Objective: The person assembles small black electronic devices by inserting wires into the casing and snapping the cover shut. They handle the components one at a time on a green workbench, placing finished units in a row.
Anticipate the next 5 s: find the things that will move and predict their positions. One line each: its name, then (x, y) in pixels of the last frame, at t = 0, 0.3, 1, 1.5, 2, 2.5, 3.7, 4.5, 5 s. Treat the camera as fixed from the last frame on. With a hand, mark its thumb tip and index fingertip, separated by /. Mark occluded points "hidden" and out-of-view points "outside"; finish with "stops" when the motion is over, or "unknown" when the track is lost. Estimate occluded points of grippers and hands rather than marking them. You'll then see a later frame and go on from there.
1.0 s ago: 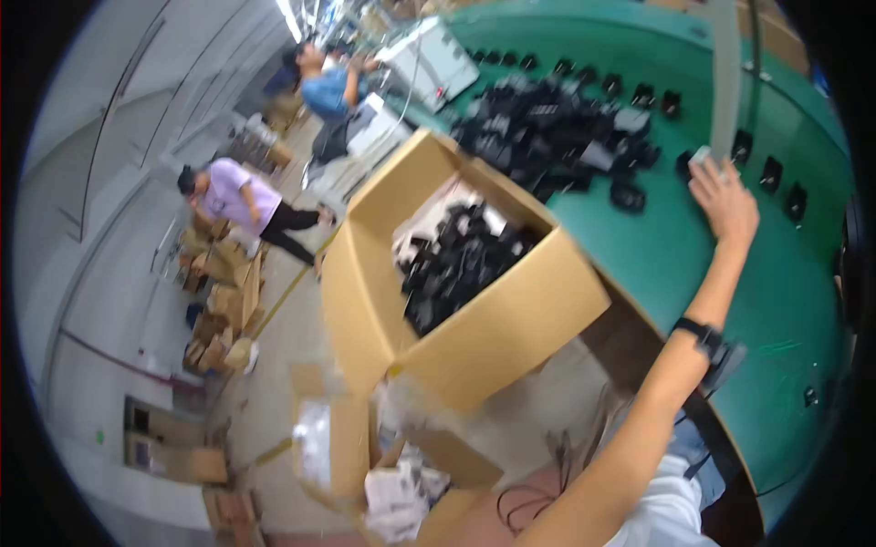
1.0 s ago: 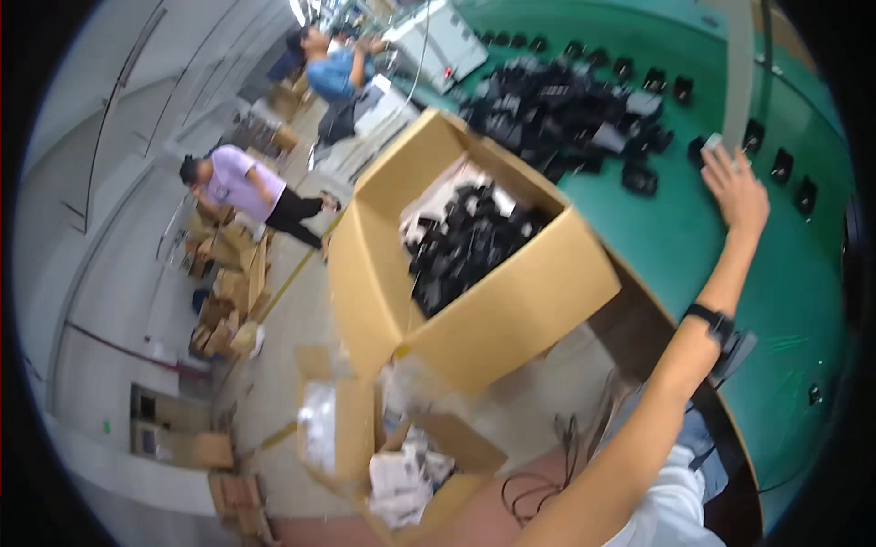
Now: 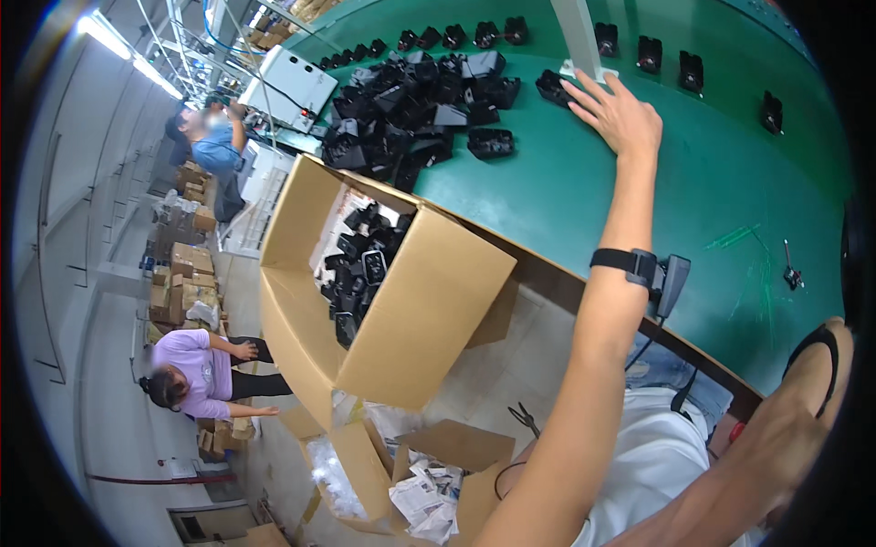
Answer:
black plastic casing: (553, 88) (553, 88) (543, 77) (723, 124) (737, 176) (773, 215) (784, 227) (805, 229) (801, 228)
small wired component: (793, 276) (793, 276) (793, 276) (793, 276) (785, 275) (791, 231) (807, 245) (805, 248) (791, 247)
left hand: (631, 105)/(598, 77) (623, 102)/(581, 72) (605, 101)/(576, 87) (720, 133)/(708, 97) (731, 209)/(737, 146) (760, 251)/(780, 204) (761, 258)/(779, 210) (782, 271)/(771, 233) (782, 268)/(775, 237)
right hand: (638, 89)/(599, 69) (719, 117)/(669, 98) (778, 297)/(778, 264) (783, 301)/(788, 244) (770, 286)/(772, 261) (785, 241)/(782, 218) (801, 249)/(803, 240) (795, 254)/(801, 253) (784, 253)/(792, 254)

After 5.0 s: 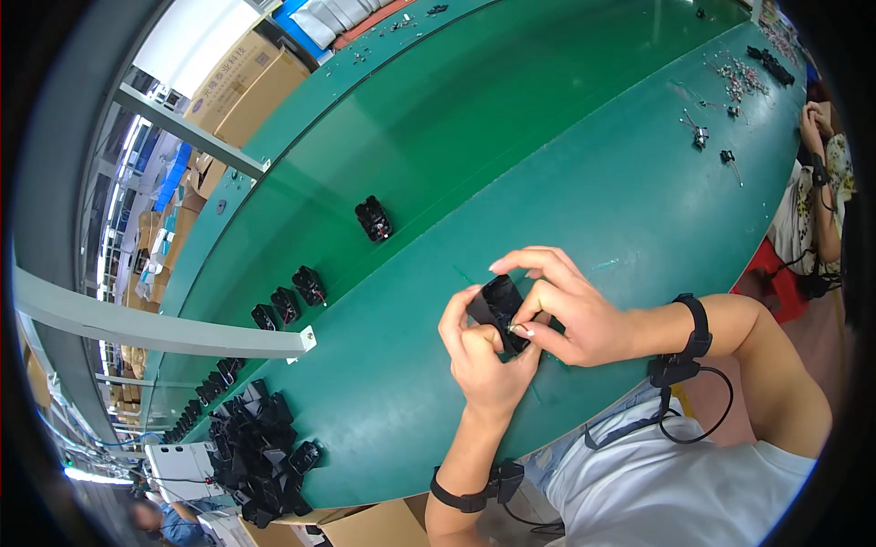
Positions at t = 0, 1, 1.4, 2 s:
black plastic casing: (501, 313) (501, 320) (351, 242) (335, 256)
left hand: (543, 314)/(497, 333) (541, 310)/(490, 323) (467, 296)/(438, 290) (310, 403)/(291, 402)
right hand: (521, 326)/(527, 319) (533, 325)/(527, 314) (383, 266)/(379, 244) (319, 327)/(305, 311)

